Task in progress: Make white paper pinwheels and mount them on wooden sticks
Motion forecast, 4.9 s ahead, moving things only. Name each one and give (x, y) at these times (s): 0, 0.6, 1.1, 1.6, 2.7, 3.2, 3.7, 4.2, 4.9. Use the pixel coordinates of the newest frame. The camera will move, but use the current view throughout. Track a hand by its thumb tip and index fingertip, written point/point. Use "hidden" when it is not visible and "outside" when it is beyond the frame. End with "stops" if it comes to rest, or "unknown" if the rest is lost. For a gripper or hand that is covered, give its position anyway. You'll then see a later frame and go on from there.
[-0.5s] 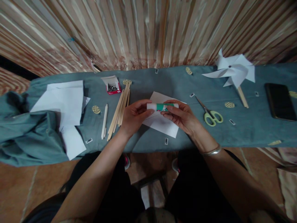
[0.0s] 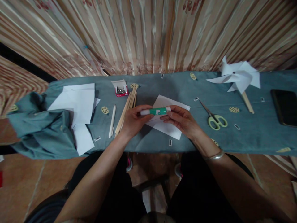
green and white glue stick: (156, 111) (103, 109) (105, 112) stops
white paper square folded into a pinwheel: (167, 118) (167, 118) (169, 116) (170, 113) (171, 114) (169, 115) stops
left hand: (154, 116)/(152, 109) (103, 114)/(100, 109) (159, 135)/(161, 126) (163, 131)/(167, 126) (165, 131)/(167, 129) (166, 130)/(168, 129) (166, 131)/(171, 123) (165, 128)/(169, 125) (165, 128)/(170, 125)
right hand: (168, 113)/(165, 110) (176, 114)/(173, 113) (185, 120)/(180, 115) (188, 127)/(180, 117) (184, 128)/(179, 122) (180, 129)/(177, 124) (174, 122)/(174, 123) (171, 120)/(172, 122) (172, 121)/(173, 122)

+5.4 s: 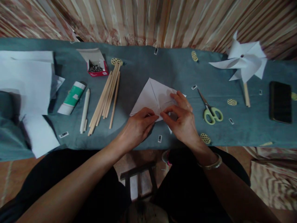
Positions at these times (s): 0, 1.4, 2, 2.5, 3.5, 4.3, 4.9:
left hand: (154, 122)/(160, 119) (154, 123)/(160, 119) (148, 117)/(153, 115) (147, 115)/(150, 109) (157, 131)/(155, 131) (156, 134)/(161, 129) (157, 134)/(162, 129)
right hand: (163, 113)/(163, 115) (162, 115)/(155, 112) (179, 99)/(177, 88) (175, 115)/(178, 102) (173, 117)/(170, 117) (162, 114)/(161, 116) (162, 113)/(160, 115)

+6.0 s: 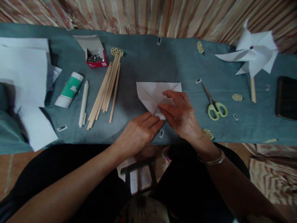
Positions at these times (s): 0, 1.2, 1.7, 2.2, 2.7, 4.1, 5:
left hand: (157, 129)/(162, 124) (152, 121)/(158, 117) (139, 102)/(147, 101) (161, 126)/(160, 125) (158, 127)/(158, 126) (160, 131)/(164, 124) (160, 130)/(163, 126)
right hand: (163, 108)/(158, 109) (177, 94)/(171, 84) (181, 103)/(179, 101) (183, 107)/(175, 105) (182, 119)/(174, 112) (167, 109)/(165, 113) (166, 110)/(166, 111)

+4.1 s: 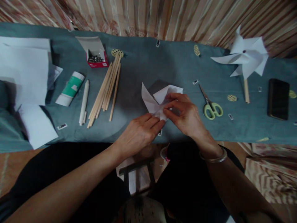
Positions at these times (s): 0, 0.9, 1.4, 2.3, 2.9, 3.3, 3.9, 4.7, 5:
white paper square folded into a pinwheel: (161, 106) (160, 106) (159, 105) (161, 106) (157, 102) stops
left hand: (158, 130)/(162, 123) (158, 129)/(161, 125) (159, 129)/(161, 126) (156, 126)/(159, 122) (155, 115)/(156, 108) (158, 122)/(157, 122) (156, 121)/(154, 122) (156, 122)/(155, 123) (158, 124)/(155, 125)
right hand: (166, 109)/(163, 112) (165, 109)/(164, 111) (165, 112)/(158, 110) (180, 98)/(178, 86) (180, 106)/(178, 113) (178, 108)/(178, 110) (182, 112)/(170, 97) (172, 106)/(167, 104) (164, 107)/(161, 106)

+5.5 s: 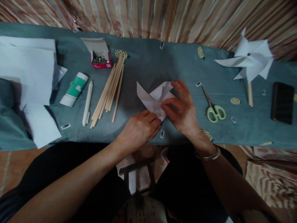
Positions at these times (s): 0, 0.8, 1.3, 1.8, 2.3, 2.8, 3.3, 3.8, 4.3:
left hand: (160, 125)/(157, 126) (158, 126)/(157, 127) (158, 126)/(157, 127) (158, 127)/(157, 127) (158, 128)/(156, 128) (159, 127)/(157, 127) (160, 124)/(161, 121) (160, 125)/(162, 113) (159, 125)/(163, 113)
right hand: (164, 106)/(161, 107) (163, 106)/(161, 105) (163, 107)/(161, 106) (163, 107)/(159, 106) (166, 108)/(157, 107) (167, 113)/(156, 107) (168, 112)/(158, 106) (166, 113)/(155, 106) (163, 113)/(155, 106)

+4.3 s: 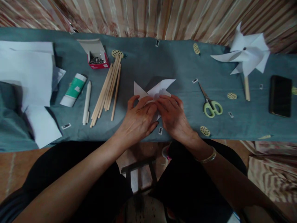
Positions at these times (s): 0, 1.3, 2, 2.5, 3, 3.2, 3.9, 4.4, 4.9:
left hand: (157, 122)/(160, 110) (156, 123)/(160, 112) (157, 122)/(160, 112) (158, 123)/(162, 113) (157, 123)/(161, 114) (157, 123)/(159, 113) (150, 112)/(149, 102) (137, 106)/(127, 88) (153, 117)/(151, 115)
right hand: (160, 110)/(152, 104) (161, 109)/(152, 103) (157, 106)/(151, 103) (164, 110)/(153, 105) (164, 110)/(154, 102) (174, 102)/(168, 89) (167, 98)/(172, 87) (172, 94)/(173, 85) (183, 95)/(180, 89)

